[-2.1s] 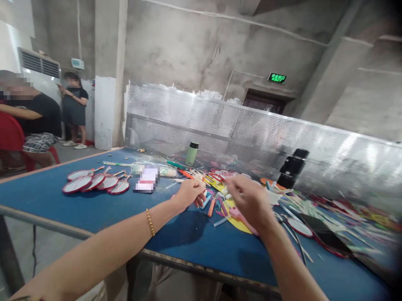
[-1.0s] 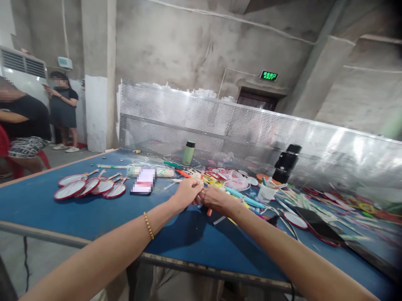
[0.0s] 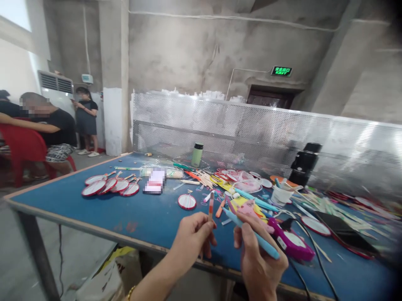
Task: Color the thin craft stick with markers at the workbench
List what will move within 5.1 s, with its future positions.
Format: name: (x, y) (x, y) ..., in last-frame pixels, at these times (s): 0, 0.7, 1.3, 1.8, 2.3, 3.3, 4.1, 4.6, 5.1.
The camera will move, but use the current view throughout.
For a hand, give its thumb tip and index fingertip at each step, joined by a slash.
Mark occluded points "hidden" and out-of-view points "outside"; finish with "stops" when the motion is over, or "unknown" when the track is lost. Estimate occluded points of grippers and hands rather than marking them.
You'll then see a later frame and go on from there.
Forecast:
light blue marker: (251, 234) (238, 244) (235, 248) (233, 247) stops
left hand: (218, 222)/(216, 231) (216, 225)/(213, 233) stops
right hand: (244, 224)/(242, 217) (227, 234)/(224, 226) (224, 235)/(220, 230) stops

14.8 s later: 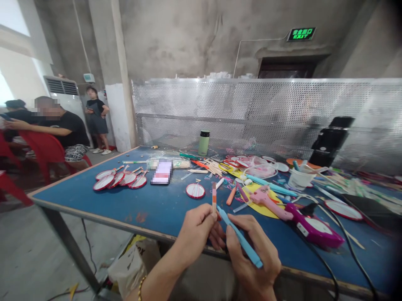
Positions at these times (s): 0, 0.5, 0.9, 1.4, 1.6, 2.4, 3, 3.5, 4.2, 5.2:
light blue marker: (240, 237) (239, 236) (238, 236) (239, 234) (240, 236) (240, 237) (240, 238) (237, 239) (243, 240) (269, 226)
right hand: (230, 228)/(229, 221) (229, 227)/(224, 221) (229, 228)/(225, 221) (229, 228)/(226, 219) (229, 228)/(225, 221) (229, 228)/(225, 222) (228, 229)/(224, 221) (228, 232)/(225, 222) (232, 230)/(229, 223) (260, 214)/(258, 208)

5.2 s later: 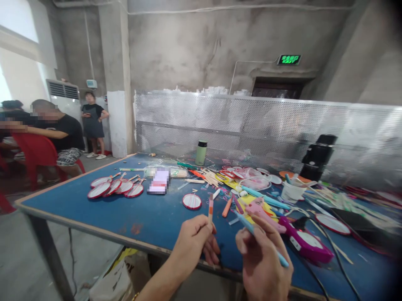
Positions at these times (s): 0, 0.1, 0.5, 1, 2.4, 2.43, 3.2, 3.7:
light blue marker: (260, 238) (260, 224) (267, 228) (264, 223) (250, 193) (250, 193) (211, 167) hidden
left hand: (215, 223)/(215, 233) (216, 223)/(215, 234) (218, 226)/(216, 238) (217, 226)/(217, 239) (218, 226)/(217, 238) (218, 226)/(217, 238) (217, 225)/(218, 238) (216, 230)/(217, 242)
right hand: (252, 226)/(250, 220) (265, 222)/(258, 220) (281, 226)/(267, 221) (274, 223)/(265, 216) (247, 208)/(244, 193) (249, 204)/(249, 189) (207, 170)/(210, 168) (213, 176)/(215, 173)

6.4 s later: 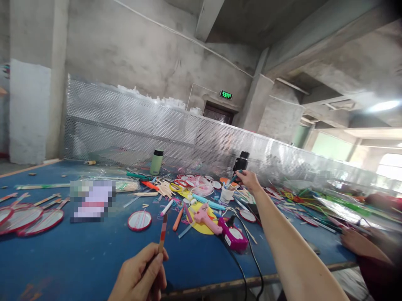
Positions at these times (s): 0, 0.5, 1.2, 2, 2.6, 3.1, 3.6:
thin craft stick with colored bands: (163, 238) (163, 237) (164, 227) (155, 225) (153, 223) (154, 221) (156, 224)
dark teal marker: (234, 177) (222, 178) (173, 215) (190, 197) (170, 225) (176, 184) (194, 191)
left hand: (167, 251)/(168, 264) (168, 247)/(168, 261) (171, 233)/(169, 247) (164, 235)/(163, 248) (158, 232)/(155, 247) (159, 229)/(162, 241) (163, 230)/(164, 240)
right hand: (234, 171)/(235, 170) (223, 169)/(221, 170) (172, 206)/(172, 214) (183, 196)/(183, 199) (157, 237)/(156, 240) (170, 180)/(172, 182) (198, 177)/(185, 183)

